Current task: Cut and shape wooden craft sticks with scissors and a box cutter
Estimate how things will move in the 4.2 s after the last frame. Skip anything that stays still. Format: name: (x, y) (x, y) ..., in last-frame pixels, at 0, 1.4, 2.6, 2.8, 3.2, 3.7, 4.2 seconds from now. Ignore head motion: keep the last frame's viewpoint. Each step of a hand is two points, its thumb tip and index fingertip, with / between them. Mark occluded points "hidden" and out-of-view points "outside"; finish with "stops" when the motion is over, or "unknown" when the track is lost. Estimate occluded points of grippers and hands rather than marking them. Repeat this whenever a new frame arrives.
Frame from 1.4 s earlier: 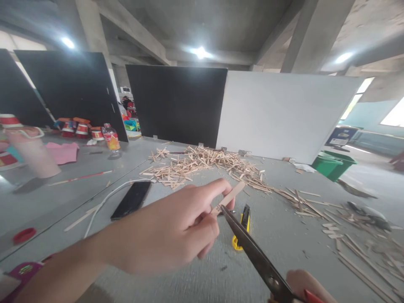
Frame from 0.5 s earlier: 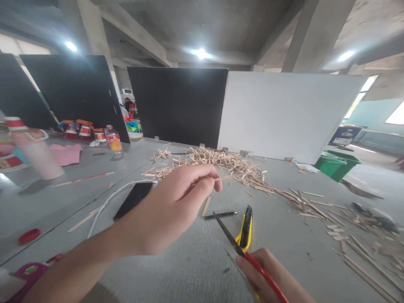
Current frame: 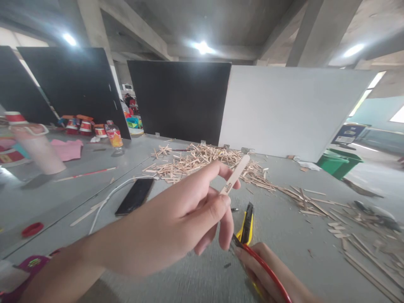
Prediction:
notched wooden craft stick: (231, 182) (215, 202) stops
left hand: (234, 193)/(239, 194) (223, 208)/(221, 208) (224, 210)/(223, 211) (223, 210)/(223, 211) (219, 212)/(222, 211) stops

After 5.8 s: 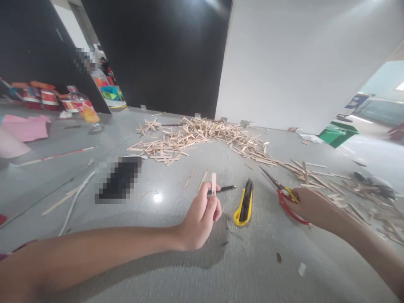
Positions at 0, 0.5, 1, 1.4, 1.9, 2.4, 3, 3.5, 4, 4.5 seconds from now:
yellow and black box cutter: (245, 204) (244, 204) (269, 214) (269, 218) (264, 217) (265, 218) (265, 221) (273, 220) (277, 215) (276, 225)
notched wooden craft stick: (214, 186) (216, 188) (220, 187) (225, 190) (226, 193) (226, 192) (224, 192) (226, 193) (225, 193) (224, 190)
left hand: (218, 193)/(220, 194) (223, 198)/(224, 194) (227, 197)/(227, 198) (228, 198)/(231, 201) (231, 201)/(233, 204) (230, 202)/(233, 205) (232, 205)/(231, 208) (233, 215)/(232, 208) (233, 206)/(232, 207) (233, 201)/(231, 204)
right hand: (281, 196)/(300, 209) (260, 203)/(241, 199) (243, 199)/(243, 186) (246, 204)/(242, 197) (243, 208)/(238, 204) (243, 208)/(238, 204) (241, 205)/(233, 203) (242, 203)/(234, 204) (241, 198)/(235, 205) (242, 205)/(236, 205)

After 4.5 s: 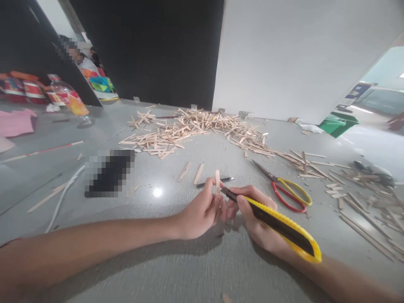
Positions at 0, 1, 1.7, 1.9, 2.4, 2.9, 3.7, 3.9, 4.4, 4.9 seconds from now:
yellow and black box cutter: (271, 220) (270, 221) (272, 211) (263, 241) (278, 222) (276, 226) (274, 228) (274, 225) (271, 222) (264, 226)
notched wooden craft stick: (218, 183) (219, 183) (219, 184) (220, 185) (225, 185) (229, 186) (225, 186) (225, 186) (223, 185) (222, 183)
left hand: (227, 194)/(226, 197) (227, 202)/(227, 197) (228, 205)/(228, 198) (229, 203)/(229, 197) (228, 197)/(234, 195) (229, 198)/(233, 197) (228, 213)/(230, 204) (228, 211)/(229, 203) (229, 201)/(227, 202) (228, 196)/(227, 200)
right hand: (237, 197)/(231, 197) (236, 197)/(230, 195) (237, 196)/(228, 196) (231, 215)/(220, 208) (241, 200)/(238, 196) (237, 200)/(236, 197) (234, 202)/(233, 202) (234, 200)/(234, 203) (231, 196)/(233, 204) (227, 202)/(226, 203)

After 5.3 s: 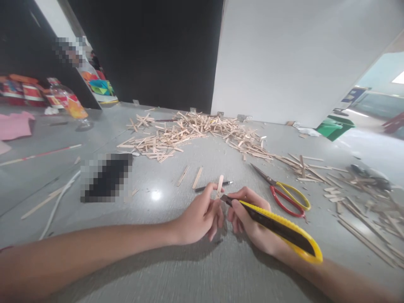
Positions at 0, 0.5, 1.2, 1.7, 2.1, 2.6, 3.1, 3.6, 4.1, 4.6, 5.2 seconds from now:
yellow and black box cutter: (271, 223) (273, 215) (267, 198) (286, 176) (273, 164) (286, 165) (238, 244) (244, 248) (242, 229) hidden hidden
notched wooden craft stick: (220, 186) (223, 187) (223, 186) (221, 184) (232, 180) (224, 181) (199, 169) (156, 148) (159, 153) (198, 152) (232, 180)
left hand: (225, 199)/(226, 201) (226, 198)/(230, 199) (227, 198)/(230, 196) (228, 206)/(236, 200) (273, 236)/(238, 226) (244, 191)/(242, 222) (189, 147)/(207, 139) (202, 170)/(211, 123) (210, 178)/(220, 128) (212, 182)/(223, 165) (260, 239)/(248, 166)
right hand: (232, 201)/(231, 203) (235, 195)/(233, 200) (238, 189)/(230, 193) (262, 161)/(256, 168) (252, 153)/(242, 152) (261, 151)/(249, 152) (200, 217)/(203, 215) (201, 221)/(182, 219) (200, 205)/(178, 211) (368, 133)/(306, 145) unknown

